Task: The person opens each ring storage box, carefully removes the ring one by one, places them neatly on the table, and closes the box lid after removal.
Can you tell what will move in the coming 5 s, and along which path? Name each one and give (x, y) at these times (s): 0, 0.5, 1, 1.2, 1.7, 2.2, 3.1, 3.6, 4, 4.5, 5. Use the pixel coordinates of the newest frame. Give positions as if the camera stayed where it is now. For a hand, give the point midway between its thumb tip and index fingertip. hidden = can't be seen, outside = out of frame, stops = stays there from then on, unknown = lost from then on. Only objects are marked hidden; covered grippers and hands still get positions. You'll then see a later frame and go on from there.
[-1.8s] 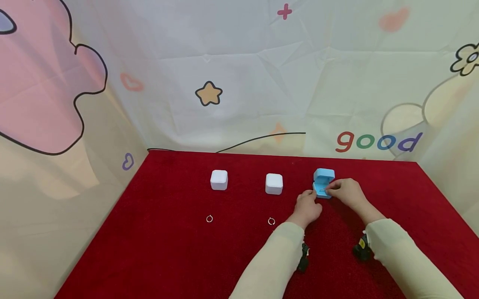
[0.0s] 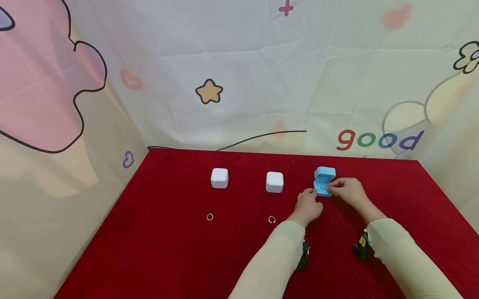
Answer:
thin gold ring: hidden hidden hidden hidden (327, 189) (327, 188) (327, 186) (328, 184) (329, 184) (333, 182) (336, 180)
right hand: (325, 187) (325, 186) (325, 185) (325, 185) (325, 184) (325, 184) (326, 182) (327, 181) (328, 180) (330, 179) (334, 176)

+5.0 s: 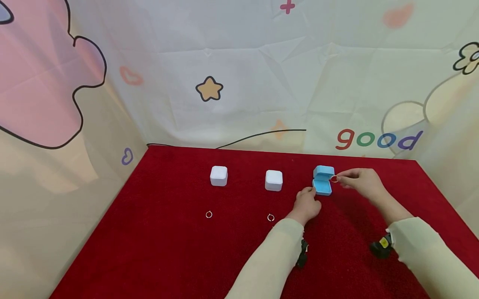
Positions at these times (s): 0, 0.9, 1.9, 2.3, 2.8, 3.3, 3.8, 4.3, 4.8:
thin gold ring: (335, 179) (335, 186) (338, 199) (336, 205) (334, 211) (333, 217) (332, 221) stops
right hand: (333, 175) (334, 181) (335, 194) (335, 201) (332, 207) (331, 212) (331, 216) stops

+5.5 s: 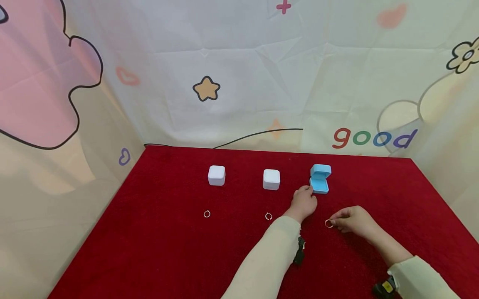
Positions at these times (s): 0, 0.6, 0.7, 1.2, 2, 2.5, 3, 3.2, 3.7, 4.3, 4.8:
right hand: (328, 217) (328, 218) (328, 219) (329, 218) (328, 218) (329, 218) (329, 217) (329, 215) (335, 190) (334, 170) (329, 166)

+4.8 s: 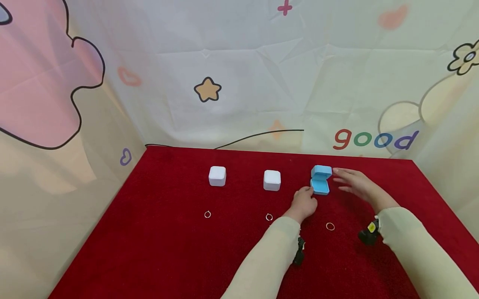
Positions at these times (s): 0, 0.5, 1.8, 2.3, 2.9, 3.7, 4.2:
right hand: (330, 167) (325, 168) (323, 172) (322, 175) (319, 179) (319, 180) unknown

